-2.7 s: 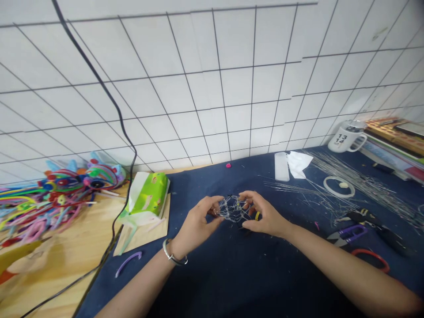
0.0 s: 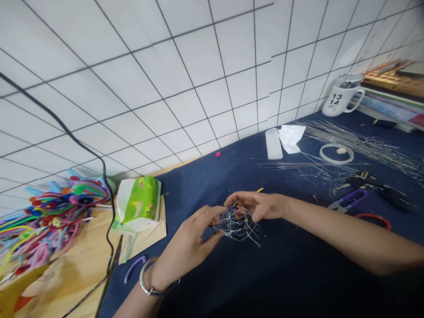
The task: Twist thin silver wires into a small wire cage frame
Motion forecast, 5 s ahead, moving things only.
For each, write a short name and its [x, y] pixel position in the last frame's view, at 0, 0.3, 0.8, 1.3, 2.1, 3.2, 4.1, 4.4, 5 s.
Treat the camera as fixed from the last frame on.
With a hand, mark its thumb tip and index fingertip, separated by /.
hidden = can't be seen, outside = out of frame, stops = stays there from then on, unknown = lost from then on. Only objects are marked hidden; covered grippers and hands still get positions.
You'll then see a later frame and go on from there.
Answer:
small silver wire cage frame: [237, 223] [234, 221] [229, 216] [226, 202] [225, 195] [225, 197] [222, 201] stops
left hand: [220, 231]/[227, 212] [218, 230]/[225, 211] [214, 224]/[221, 206] [214, 211]/[216, 193] [212, 203]/[214, 192] [215, 205]/[216, 201] [211, 212]/[211, 208] [210, 212]/[209, 208] [213, 213]/[213, 208]
right hand: [254, 223]/[230, 205] [253, 233]/[227, 206] [244, 216]/[228, 198] [244, 196]/[239, 193] [242, 192]/[239, 190] [241, 192]/[239, 191] [238, 212]/[230, 188] [242, 213]/[233, 192] [237, 202]/[236, 196]

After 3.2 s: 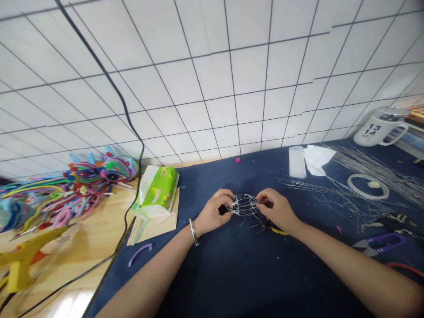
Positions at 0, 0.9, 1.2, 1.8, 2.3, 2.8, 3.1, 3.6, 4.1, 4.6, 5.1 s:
small silver wire cage frame: [244, 206] [243, 210] [243, 212] [244, 213] [245, 214] [243, 221] [243, 220] [243, 225] [252, 235] [246, 228] [242, 224]
left hand: [232, 212]/[234, 208] [230, 218]/[230, 214] [230, 218]/[230, 214] [233, 220]/[233, 215] [235, 223]/[235, 216] [231, 228]/[233, 223] [231, 227]/[233, 221] [228, 233]/[232, 228] [238, 240]/[241, 236] [231, 233]/[235, 231] [228, 230]/[231, 225]
right hand: [260, 204]/[258, 203] [257, 225]/[252, 198] [263, 227]/[255, 203] [259, 214]/[257, 208] [256, 218]/[256, 207] [253, 227]/[249, 209] [254, 221]/[251, 214] [262, 223]/[250, 209] [259, 203]/[247, 214] [265, 223]/[250, 210] [261, 229]/[250, 212]

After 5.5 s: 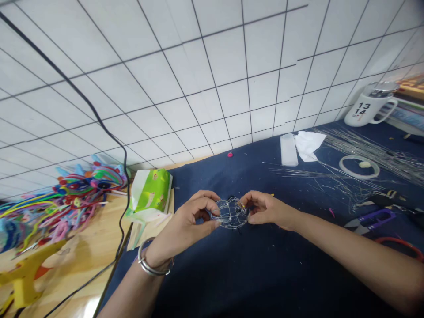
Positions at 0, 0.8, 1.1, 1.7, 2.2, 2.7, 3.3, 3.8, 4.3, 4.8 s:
small silver wire cage frame: [231, 214] [231, 208] [231, 209] [232, 209] [233, 207] [229, 203] [230, 205] [233, 204] [229, 202] [233, 199]
left hand: [218, 221]/[218, 216] [220, 216]/[217, 212] [219, 217]/[218, 213] [218, 219]/[220, 213] [216, 217]/[222, 211] [213, 210]/[217, 204] [215, 210]/[217, 203] [227, 210]/[230, 205] [215, 207]/[215, 204] [220, 207]/[220, 204]
right hand: [251, 222]/[243, 206] [248, 212]/[242, 199] [249, 211]/[243, 201] [251, 210]/[251, 208] [252, 210]/[255, 207] [251, 206]/[250, 205] [248, 203]/[250, 205] [244, 204]/[245, 207] [249, 201]/[251, 204] [251, 192]/[251, 195]

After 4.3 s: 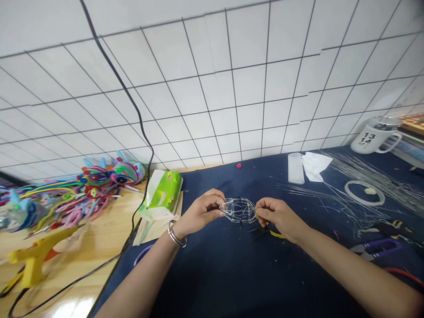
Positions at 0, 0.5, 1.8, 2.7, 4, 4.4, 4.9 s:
small silver wire cage frame: [238, 210] [242, 208] [240, 209] [238, 209] [243, 227] [243, 223] [247, 222]
left hand: [225, 213]/[226, 210] [230, 214]/[230, 211] [229, 214]/[230, 211] [228, 213]/[228, 210] [233, 232]/[236, 229] [232, 233]/[235, 232] [235, 235]/[241, 236]
right hand: [258, 211]/[259, 214] [259, 203]/[259, 206] [257, 205]/[258, 208] [257, 208]/[255, 207] [251, 229]/[248, 222] [257, 223]/[259, 221] [258, 218]/[251, 208]

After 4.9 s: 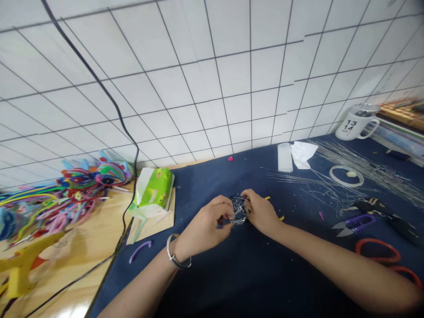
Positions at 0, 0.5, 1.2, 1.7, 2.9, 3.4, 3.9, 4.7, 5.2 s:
small silver wire cage frame: [238, 210] [225, 206] [225, 212] [227, 216] [230, 208] stops
left hand: [227, 223]/[232, 222] [208, 214]/[211, 214] [209, 218]/[212, 214] [212, 221]/[216, 217] [218, 214]/[215, 210] [218, 215]/[217, 209] stops
right hand: [249, 206]/[243, 197] [247, 208]/[237, 194] [245, 212]/[239, 207] [243, 215]/[239, 209] [247, 210]/[245, 201] [250, 209]/[248, 207] [249, 202]/[246, 197] [251, 212]/[242, 196] [246, 212]/[245, 203]

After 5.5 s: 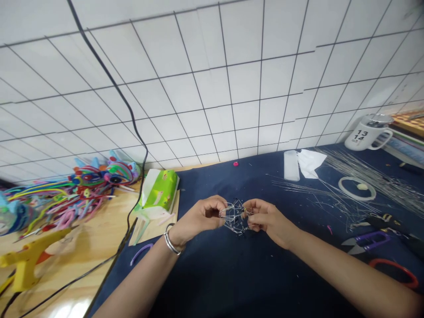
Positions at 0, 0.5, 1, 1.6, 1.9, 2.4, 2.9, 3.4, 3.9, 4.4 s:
left hand: [226, 222]/[225, 218] [227, 221]/[226, 218] [228, 222]/[227, 219] [222, 219]/[223, 216] [224, 220]/[225, 216] [229, 222]/[229, 219] [231, 225]/[234, 220] [219, 223]/[223, 221] [216, 228]/[220, 223] [223, 225]/[222, 220]
right hand: [250, 221]/[246, 210] [252, 223]/[246, 207] [253, 224]/[245, 207] [253, 218]/[247, 205] [252, 218]/[247, 206] [255, 222]/[245, 206] [247, 223]/[244, 208] [247, 230]/[241, 209] [252, 226]/[241, 208] [243, 232]/[240, 212]

